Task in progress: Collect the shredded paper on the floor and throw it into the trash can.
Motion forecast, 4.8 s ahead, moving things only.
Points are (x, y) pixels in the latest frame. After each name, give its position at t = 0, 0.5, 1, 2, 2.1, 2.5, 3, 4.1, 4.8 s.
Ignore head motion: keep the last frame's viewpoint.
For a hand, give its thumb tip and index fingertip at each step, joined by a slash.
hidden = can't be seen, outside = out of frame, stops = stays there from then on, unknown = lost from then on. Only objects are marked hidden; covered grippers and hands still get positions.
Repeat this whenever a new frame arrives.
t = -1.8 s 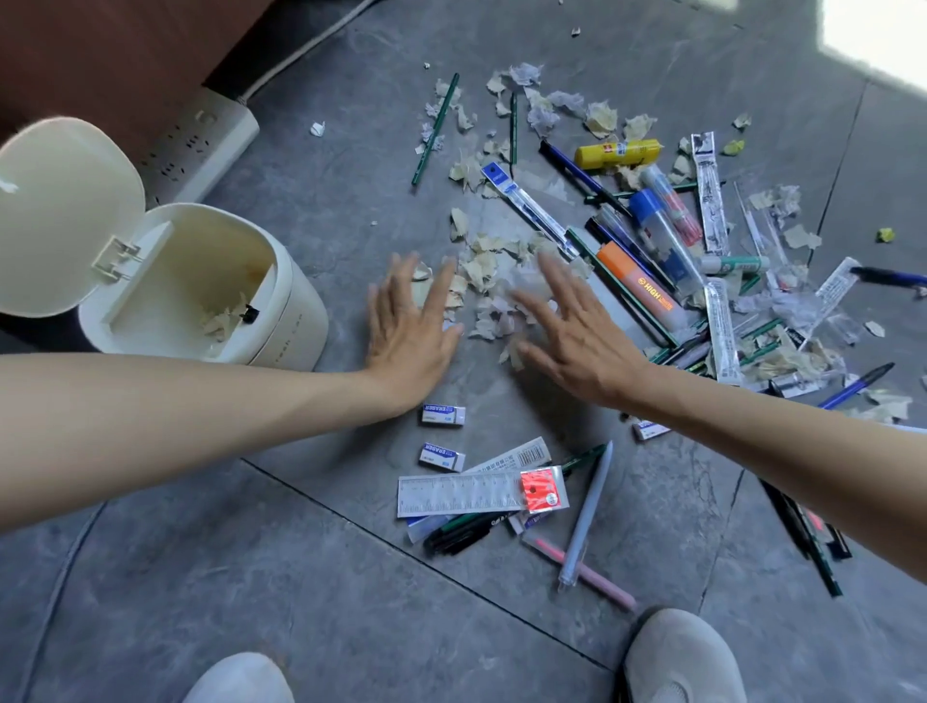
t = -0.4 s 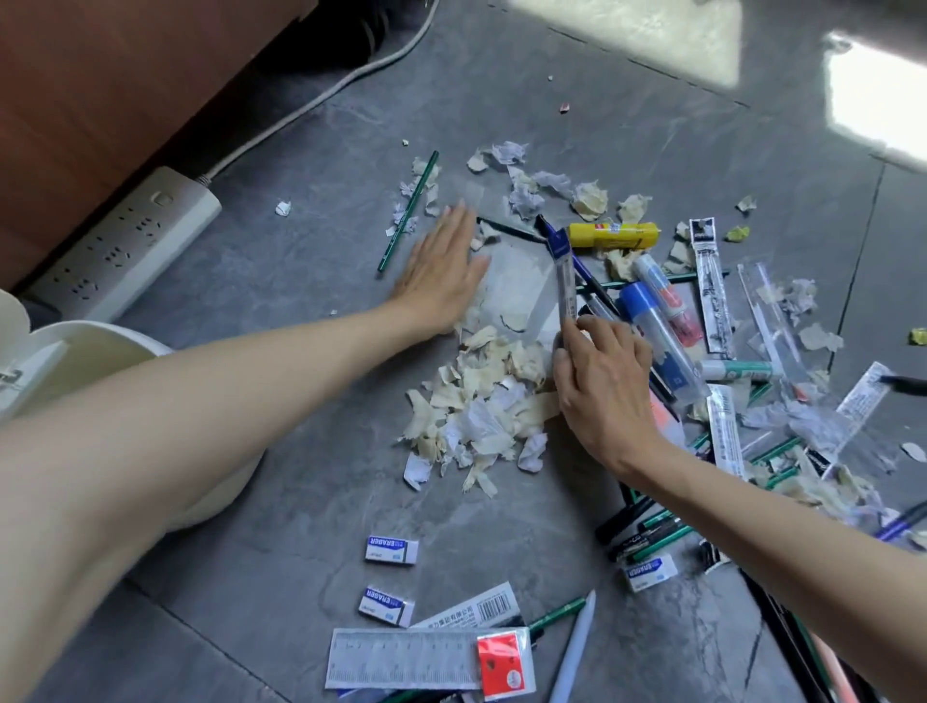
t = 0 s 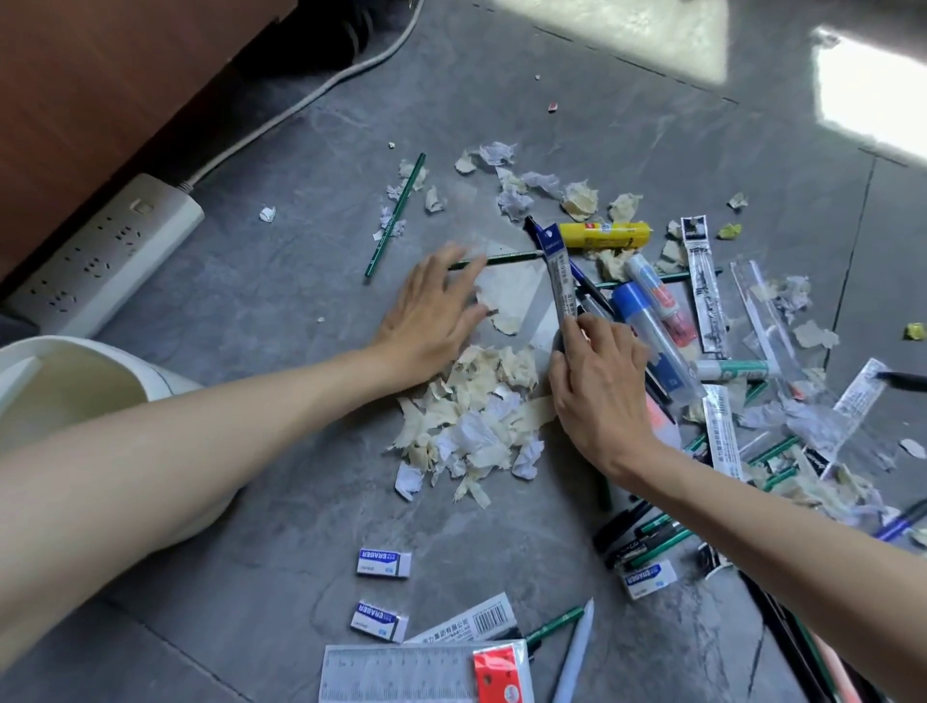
pile of shredded paper: (471, 417) (471, 417) (471, 417) (471, 417) (471, 417) (471, 417) (471, 417) (475, 427) (469, 437)
green pencil: (395, 216) (387, 174) (510, 196) (541, 224) (547, 222) (561, 218) (587, 221) (595, 253) (595, 253)
green pencil: (500, 261) (586, 291) stops
orange highlighter: (660, 420) (653, 407) (650, 403) (647, 418) (647, 414) (647, 420) (655, 428) (640, 391) (640, 391)
blue-topped refill packet: (561, 283) (559, 260) (564, 250) (557, 233) (564, 231) (579, 229) (601, 237) (606, 263) (606, 263)
yellow glue stick: (604, 235) (609, 233) (610, 230) (609, 225) (613, 224) (626, 221) (640, 217) (649, 221) (649, 221)
blue-capped glue bottle: (652, 341) (649, 335) (650, 335) (647, 315) (648, 315) (654, 314) hidden (663, 339) (663, 339)
left hand: (481, 300)/(478, 254) (363, 228)/(366, 191) (477, 277)/(502, 213) (415, 167)/(394, 136) (439, 177)/(427, 153) (493, 168)/(482, 127) (540, 199)/(556, 180) (502, 315)/(492, 271) (455, 348)/(443, 306)
right hand: (560, 349)/(567, 333) (554, 326)/(568, 318) (554, 319)/(573, 296) (535, 294)/(536, 282) (544, 292)/(548, 279) (567, 324)/(540, 268) (586, 317)/(571, 279) (526, 341)/(510, 314) (500, 440)/(518, 368)

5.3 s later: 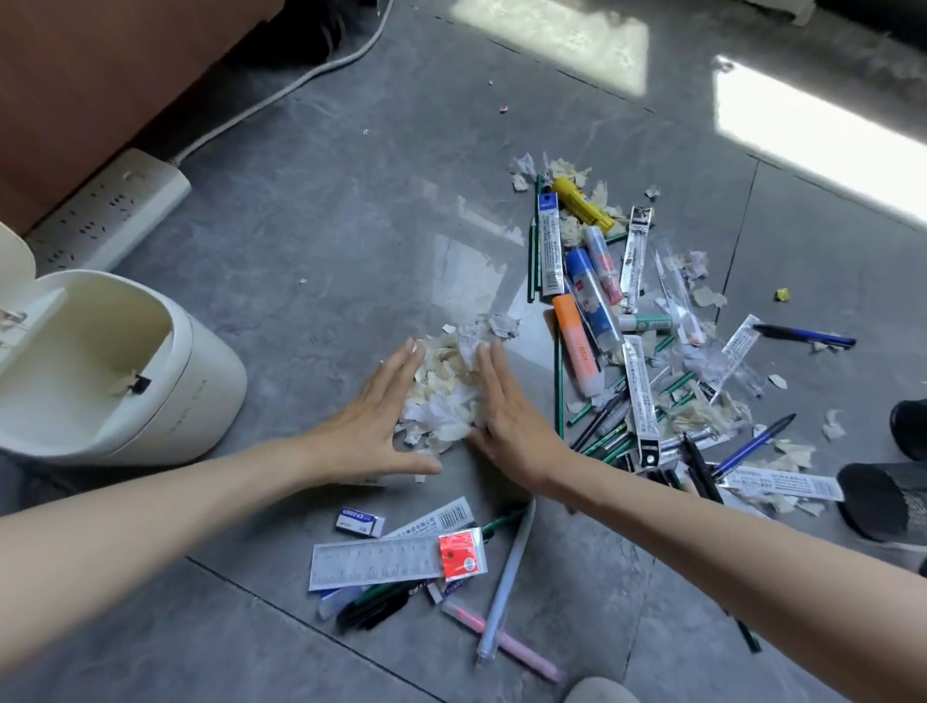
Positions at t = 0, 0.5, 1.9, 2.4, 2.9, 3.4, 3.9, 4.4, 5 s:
pile of shredded paper: (445, 391) (440, 390) (158, 266) (153, 327) (124, 350) (122, 379) stops
small handful of paper scraps: hidden hidden (456, 459) (456, 459) (456, 459) (456, 459) (456, 459) (446, 450) (476, 383)
left hand: (446, 473)/(427, 345) (451, 452)/(413, 322) (171, 262)/(204, 218) (140, 352)/(137, 330) (119, 364)/(103, 285) (59, 316)/(105, 296) (70, 237)/(108, 250) (397, 452)/(388, 410) (465, 337)/(474, 314)
right hand: (464, 429)/(486, 343) (456, 336)/(457, 300) unknown

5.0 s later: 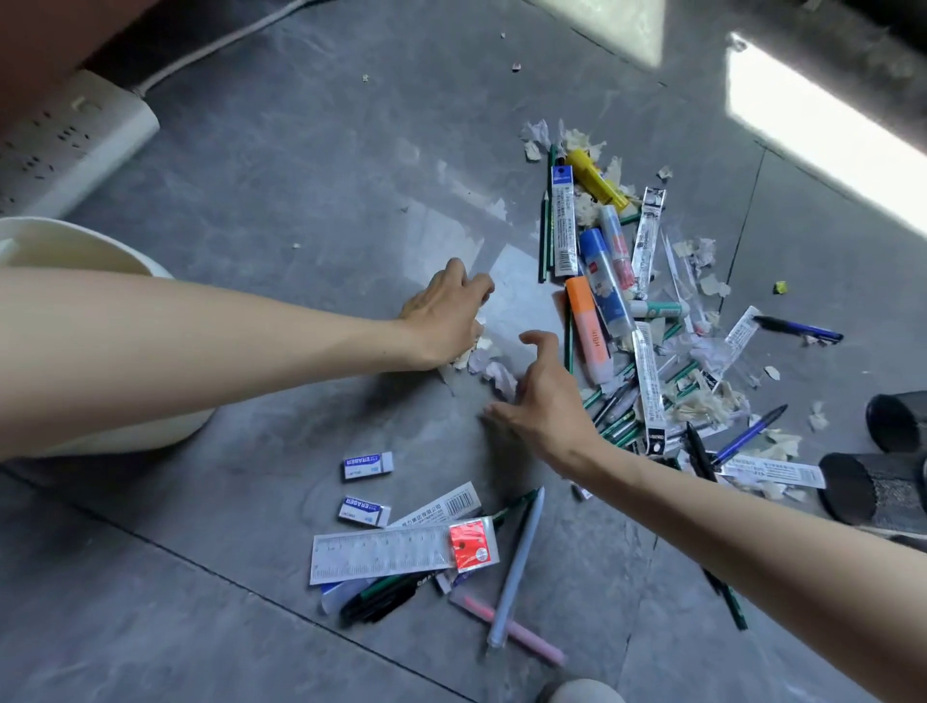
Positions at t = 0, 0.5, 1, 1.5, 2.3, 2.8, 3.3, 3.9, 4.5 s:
white flip-lid trash can: (72, 258) (72, 258) (72, 258) (72, 258) (72, 258) (72, 258) (72, 258) (72, 258) (68, 349)
small handful of paper scraps: (485, 365) (449, 408) (439, 399) (498, 381) (434, 367) (427, 381) (191, 243) (42, 314) hidden
left hand: (475, 316)/(485, 291) (403, 363)/(414, 350) (427, 372)/(444, 390) (474, 330)/(491, 316) (353, 387)/(350, 363) (118, 318)/(109, 323) (1, 344)/(20, 321) outside/(4, 300) (167, 354)/(150, 327)
right hand: (488, 409)/(516, 341) (437, 448)/(472, 342) (425, 407)/(449, 380) (492, 374)/(503, 385) (430, 375)/(435, 367) (428, 378)/(441, 383) (168, 257)/(186, 272) outside/(15, 226) (416, 330)/(426, 327)

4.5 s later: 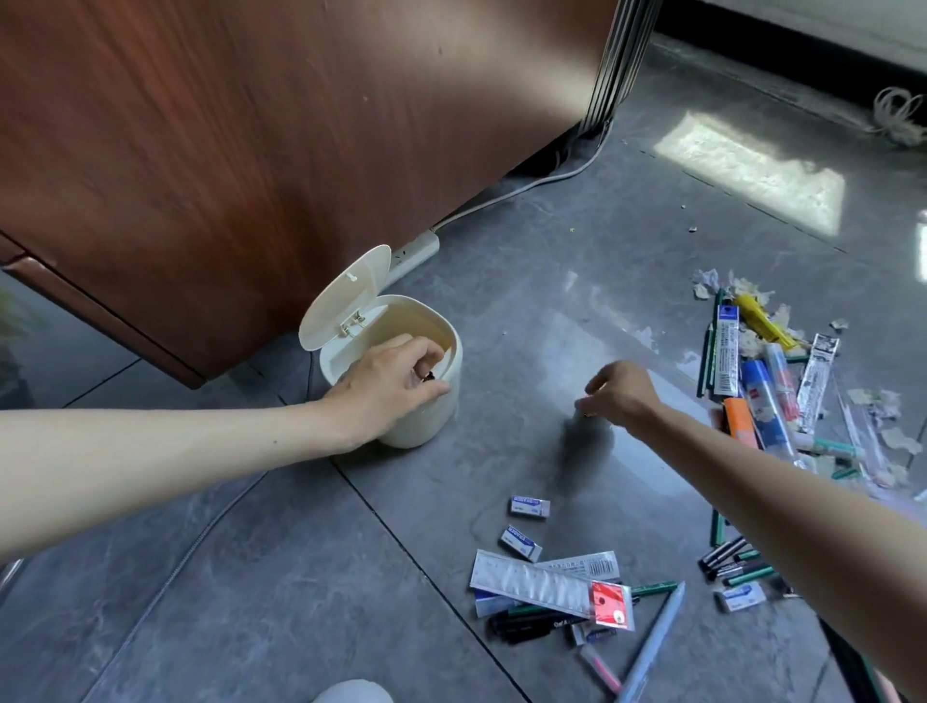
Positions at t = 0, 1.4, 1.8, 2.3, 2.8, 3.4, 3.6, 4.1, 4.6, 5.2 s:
white flip-lid trash can: (398, 365) (494, 327) (508, 323) (540, 312) stops
green pencil: (727, 476) (727, 476) (727, 476) (727, 476) (727, 476) (727, 476) (719, 468) (641, 503) stops
orange highlighter: (740, 422) (740, 422) (740, 422) (740, 422) (738, 439) (676, 516) (685, 510) (613, 496) stops
black-topped refill packet: (815, 511) (815, 511) (815, 511) (815, 511) (822, 517) (804, 524) (750, 543) (695, 579) stops
left hand: (447, 380)/(440, 362) (538, 347)/(532, 338) (542, 361)/(540, 353) (712, 495)/(729, 486) (749, 453)/(766, 451) (660, 500)/(655, 492) (668, 493)/(688, 489) (723, 497)/(709, 480) (767, 508)/(769, 502) (734, 485)/(752, 479)
right hand: (585, 410)/(593, 410) (570, 307)/(574, 303) (598, 304)/(580, 298) (857, 498)/(843, 481) (805, 539)/(852, 542) (802, 557)/(796, 549) (753, 572)/(757, 566) (785, 529)/(791, 523) (769, 538)/(802, 522) (770, 528)/(796, 532)

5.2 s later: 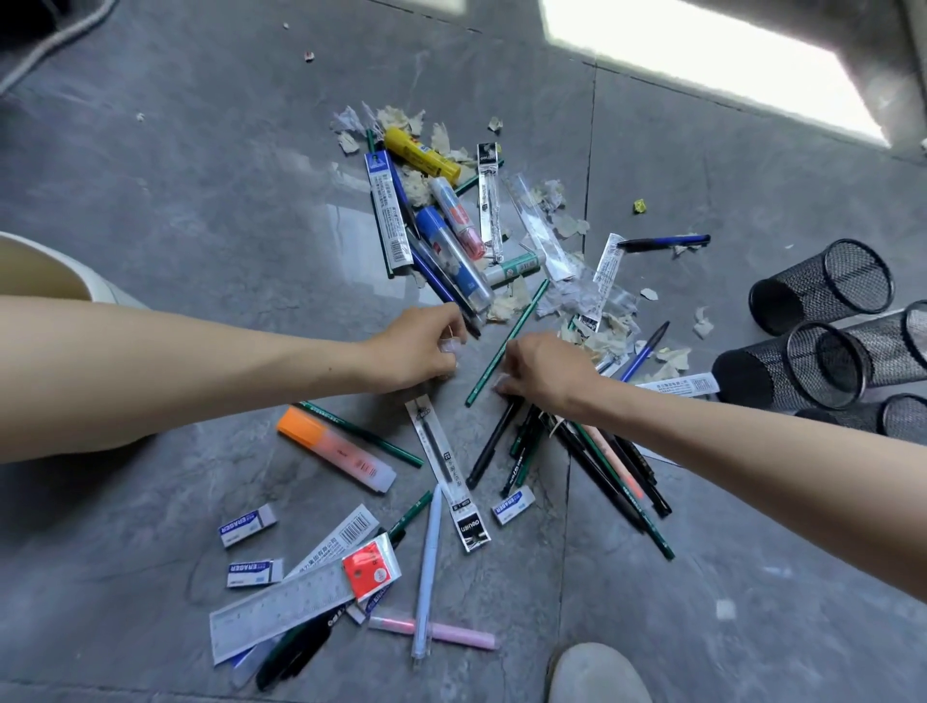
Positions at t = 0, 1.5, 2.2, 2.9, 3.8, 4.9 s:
orange highlighter: (336, 448) (336, 448) hidden hidden (264, 445) (280, 497)
black-topped refill packet: (448, 471) (448, 471) (431, 507) (414, 512) (373, 511) hidden
black-topped refill packet: hidden (580, 420) (544, 444) (486, 459) (408, 453) (365, 465)
bunch of green pencils and pens: (519, 428) (519, 428) (516, 405) (497, 406) (444, 398) (453, 380)
left hand: (450, 357)/(459, 344) (656, 372)/(654, 269) (467, 466)/(498, 454) (427, 497)/(421, 493) (343, 498)/(385, 482) (347, 431)/(348, 433)
right hand: (494, 379)/(513, 370) (604, 337)/(600, 319) (583, 454)/(610, 446) (516, 442)/(533, 425) (437, 470)/(433, 427) (501, 421)/(482, 380)

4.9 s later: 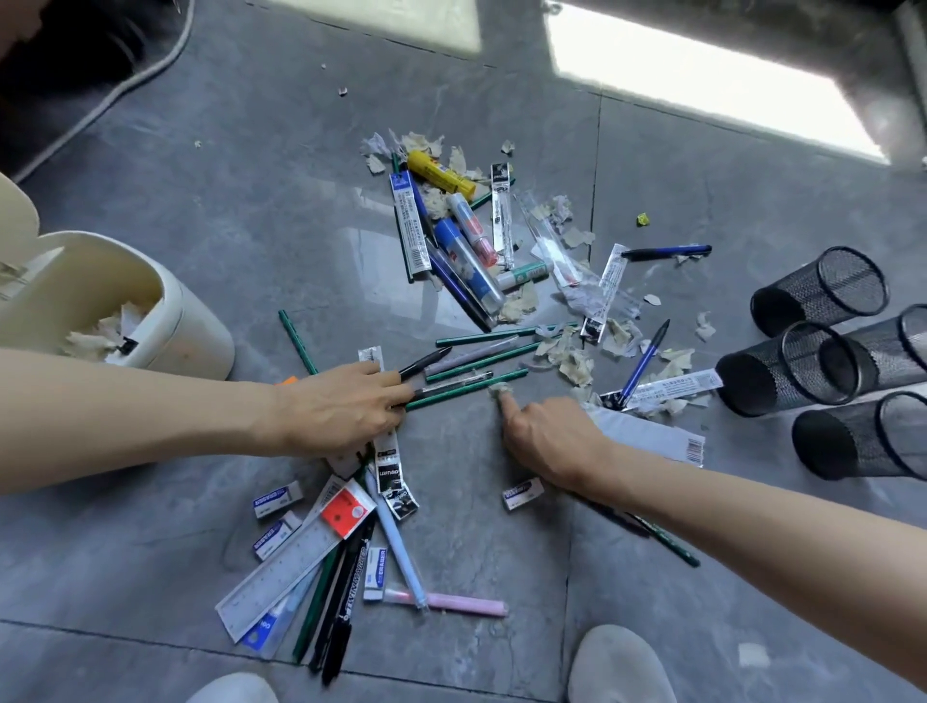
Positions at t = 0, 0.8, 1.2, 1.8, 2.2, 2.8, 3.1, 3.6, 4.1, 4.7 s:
black-topped refill packet: (387, 442) (415, 466) (415, 466) (415, 466) (415, 466) (415, 466) (414, 483) (424, 495) stops
bunch of green pencils and pens: (466, 370) (474, 366) (473, 361) (498, 347) (457, 381) (445, 429) (422, 460) (433, 456) stops
clump of crumpled paper scraps: (565, 358) (565, 358) (565, 358) (562, 356) (578, 348) (583, 365) (583, 365) (583, 365) (578, 353) (557, 341)
left hand: (370, 416)/(370, 420) (416, 419)/(409, 400) (420, 398)/(415, 387) (468, 374)/(475, 342) (397, 369)/(415, 357) (423, 417)/(432, 396) (414, 438)/(421, 410) (536, 404)/(566, 377) (538, 389)/(567, 380) (642, 396)/(622, 365)
right hand: (512, 413)/(494, 376) (515, 421)/(490, 375) (519, 408)/(500, 360) (552, 400)/(532, 361) (568, 383)/(562, 335) (505, 448)/(473, 422) (539, 440)/(518, 401) (665, 433)/(655, 390) (643, 474)/(640, 454) (690, 416)/(688, 394)

